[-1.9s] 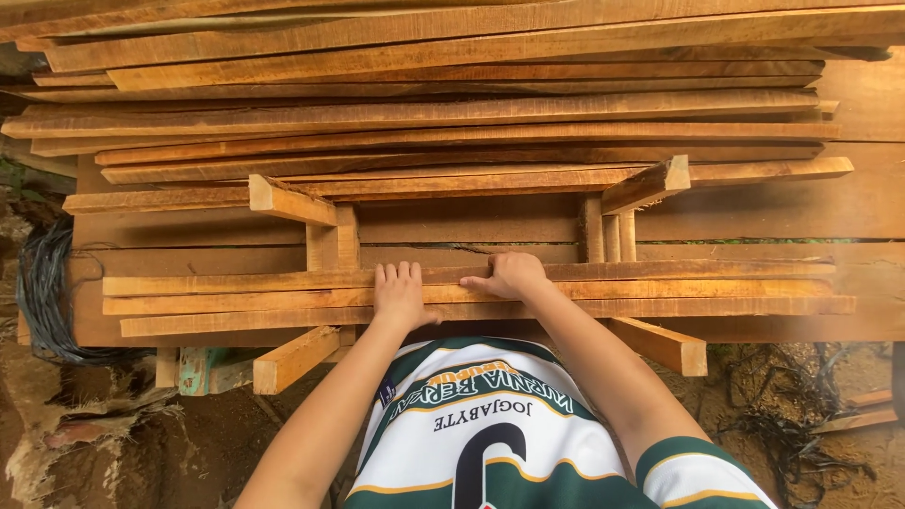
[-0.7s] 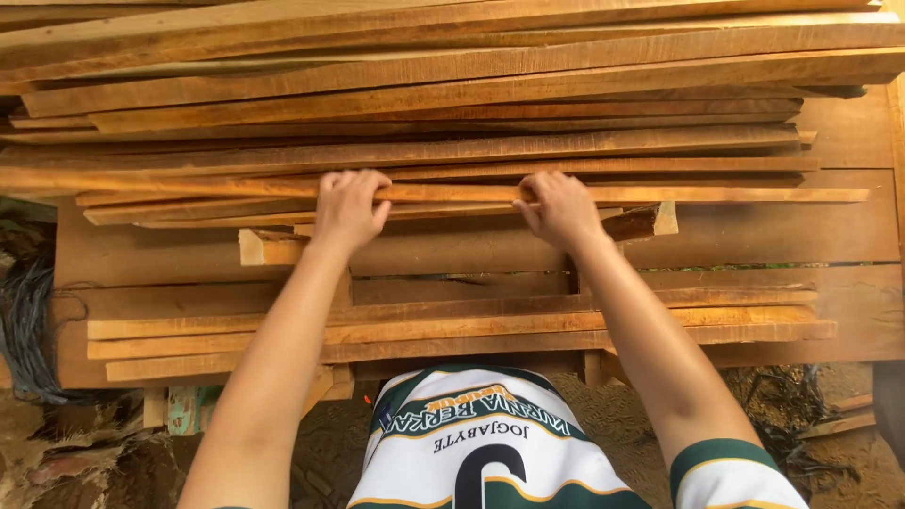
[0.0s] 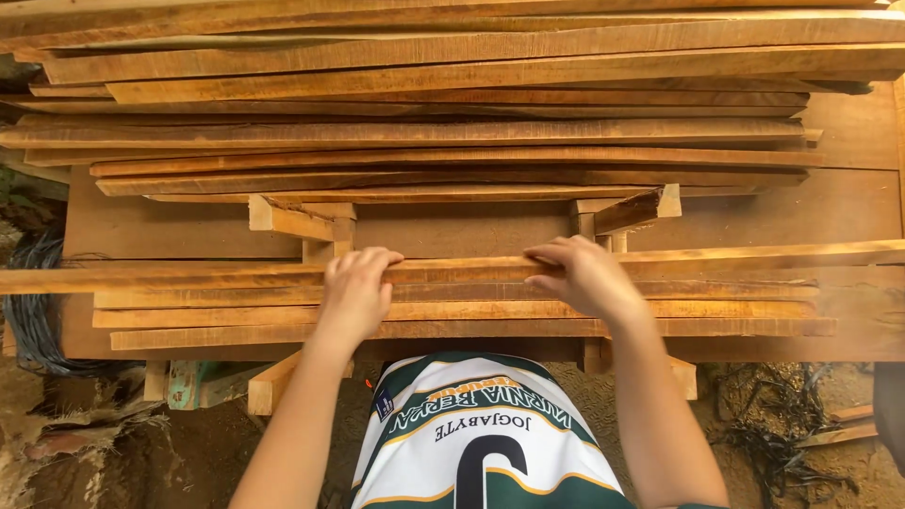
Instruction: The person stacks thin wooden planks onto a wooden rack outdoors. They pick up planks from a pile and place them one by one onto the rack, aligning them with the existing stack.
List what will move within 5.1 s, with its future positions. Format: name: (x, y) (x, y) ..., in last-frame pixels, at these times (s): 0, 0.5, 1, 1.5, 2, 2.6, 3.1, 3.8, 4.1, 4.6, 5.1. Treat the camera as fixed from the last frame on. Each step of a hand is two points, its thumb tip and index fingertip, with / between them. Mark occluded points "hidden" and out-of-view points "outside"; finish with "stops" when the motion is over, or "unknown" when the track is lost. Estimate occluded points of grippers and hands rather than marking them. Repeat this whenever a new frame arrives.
long orange-brown wooden plank: (460, 269) (460, 259) (460, 274) (459, 268) (458, 274) (461, 250) (459, 256) (459, 256) (456, 268) (453, 306) (461, 331)
left hand: (385, 287)/(400, 258) (425, 270)/(419, 251) (450, 319)/(418, 277) (445, 333)/(423, 288) (447, 339)/(425, 289) (444, 345)/(428, 284) (430, 213)/(407, 171) (421, 211)/(394, 176) (428, 269)/(412, 270) (424, 321)/(417, 292) (421, 342)/(417, 318)
right hand: (532, 283)/(532, 258) (512, 267)/(517, 249) (484, 279)/(503, 269) (474, 277)/(491, 260) (465, 283)/(485, 267) (471, 257)/(490, 242) (496, 196)/(525, 156) (503, 213)/(529, 175) (485, 277)/(503, 257) (491, 320)/(498, 294) (503, 340)/(500, 317)

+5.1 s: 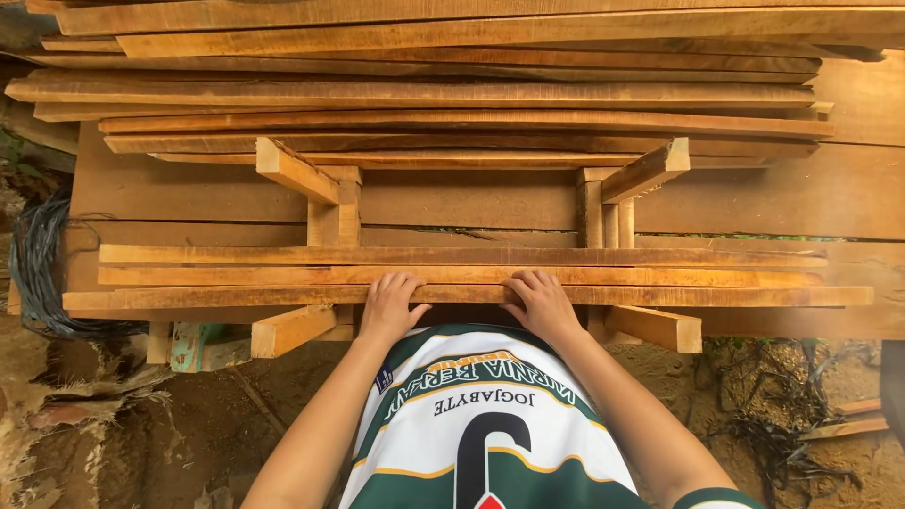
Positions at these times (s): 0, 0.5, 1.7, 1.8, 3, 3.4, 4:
wide tan saw-marked plank: (413, 95) (413, 95) (413, 95) (413, 95) (433, 114) (409, 147) (408, 166)
left hand: (425, 308)/(421, 285) (432, 312)/(435, 288) (435, 311)/(432, 293) (439, 311)/(433, 293) (407, 142)/(396, 107) (411, 162)/(402, 145) (408, 157)/(400, 135)
right hand: (509, 307)/(506, 283) (465, 263)/(484, 253) (453, 269)/(485, 265) (453, 269)/(485, 266) (512, 152)/(532, 108) (513, 168)/(517, 145) (532, 156)/(540, 135)

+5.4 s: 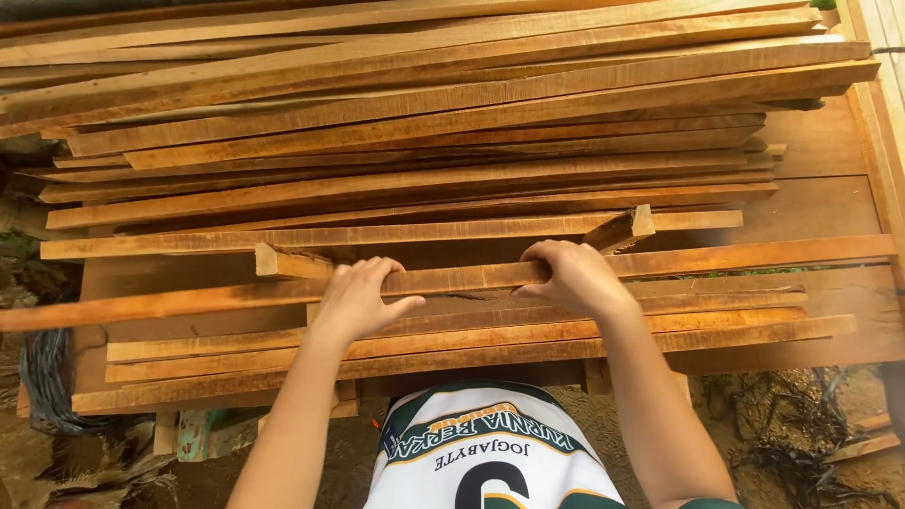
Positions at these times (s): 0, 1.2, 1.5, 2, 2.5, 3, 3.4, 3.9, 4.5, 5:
reddish plank with dark stain: (460, 279) (450, 301) (455, 307) (452, 311) (454, 312) (457, 313) stops
left hand: (410, 301)/(398, 275) (420, 313)/(411, 293) (426, 329)/(409, 298) (430, 344)/(410, 312) (432, 380)/(416, 323) (430, 383)/(414, 324) (430, 384)/(414, 324) (430, 384)/(415, 324) (441, 351)/(409, 310) (424, 326)/(394, 311)
right hand: (528, 295)/(530, 265) (485, 307)/(499, 287) (487, 306)/(499, 294) (474, 311)/(491, 300) (454, 324)/(479, 309) (452, 326)/(481, 310) (455, 319)/(478, 310) (467, 313)/(483, 301) (441, 325)/(473, 313) (443, 323)/(470, 307)

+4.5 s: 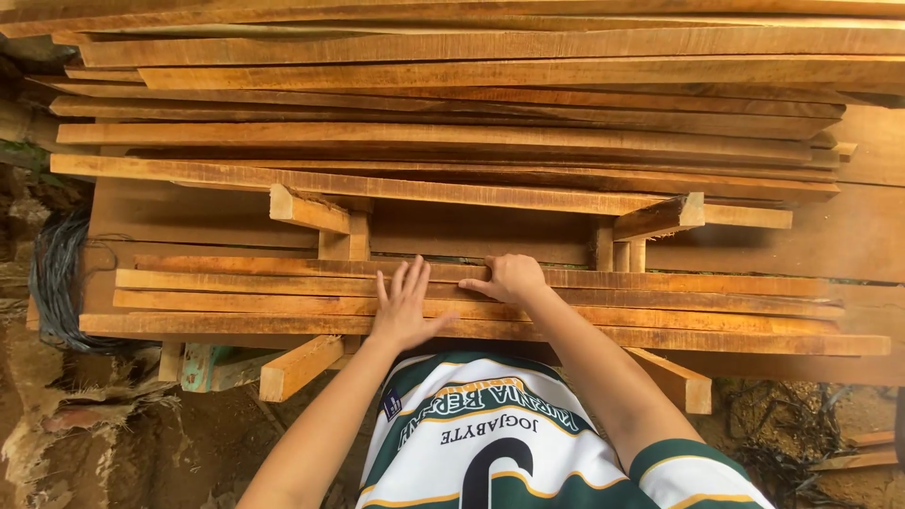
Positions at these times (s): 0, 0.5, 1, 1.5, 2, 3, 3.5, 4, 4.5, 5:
long pale yellow plank: outside outside outside outside outside outside outside outside (454, 4) (463, 66)
left hand: (458, 312)/(427, 266) (441, 285)/(411, 267) (443, 285)/(425, 260) (443, 286)/(428, 258) (447, 295)/(423, 270) (447, 296)/(424, 273) (446, 297)/(423, 273) (465, 85)/(457, 73) outside (400, 67)/(383, 51)
right hand: (460, 286)/(494, 276) (463, 283)/(491, 270) (472, 272)/(484, 256) (470, 273)/(485, 258) (461, 293)/(494, 279) (461, 295)/(494, 278) (471, 272)/(487, 259) (551, 34)/(581, 7) outside (557, 68)/(589, 35)

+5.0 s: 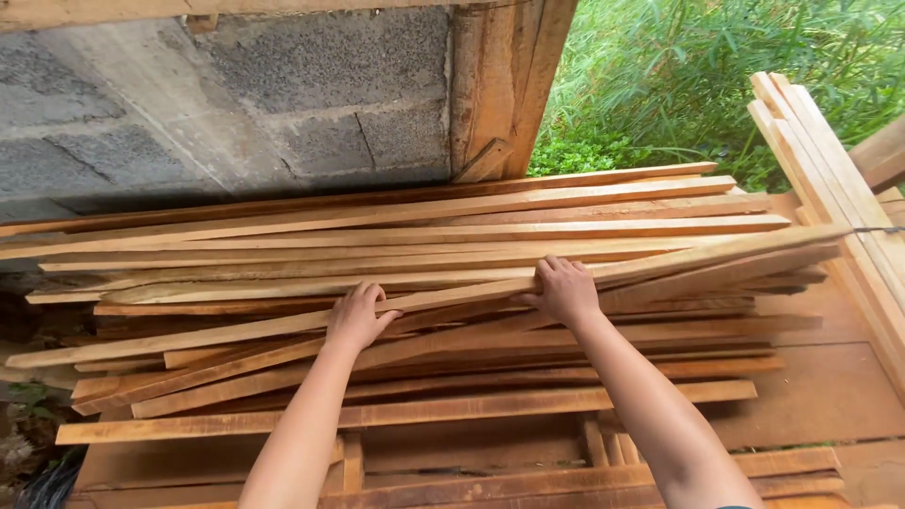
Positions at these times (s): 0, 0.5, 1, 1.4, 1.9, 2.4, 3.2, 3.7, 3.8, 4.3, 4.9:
long pale yellow plank: (445, 297) (471, 371) (457, 490) (460, 494) (459, 495) (456, 494) outside outside outside outside outside
left hand: (394, 315)/(380, 303) (417, 383)/(395, 363) (452, 507)/(442, 493) outside/(443, 504) outside outside outside outside outside outside outside
right hand: (521, 303)/(542, 279) (556, 379)/(576, 368) (520, 508)/(537, 485) outside/(520, 483) outside outside outside outside outside outside outside

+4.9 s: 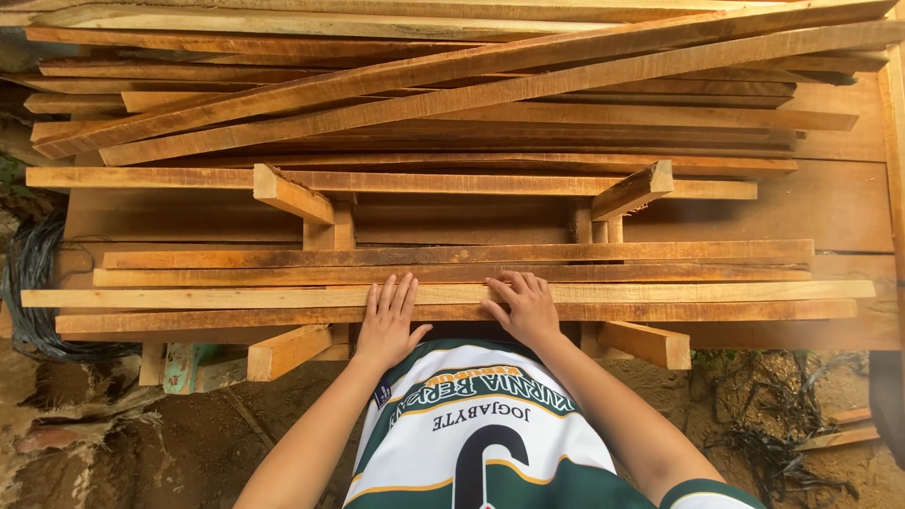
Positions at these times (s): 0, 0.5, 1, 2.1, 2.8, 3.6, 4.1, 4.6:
long pale yellow plank: (450, 294) (462, 293) (464, 295) (466, 302) (470, 299) hidden hidden hidden
left hand: (428, 327)/(414, 282) (455, 324)/(457, 283) (454, 325)/(454, 285) (454, 329)/(452, 283) (463, 326)/(451, 282) outside outside (410, 9)/outside
right hand: (483, 303)/(487, 282) (470, 278)/(488, 243) (459, 269)/(488, 257) (452, 268)/(471, 262) (450, 265)/(473, 260) outside outside (524, 18)/outside

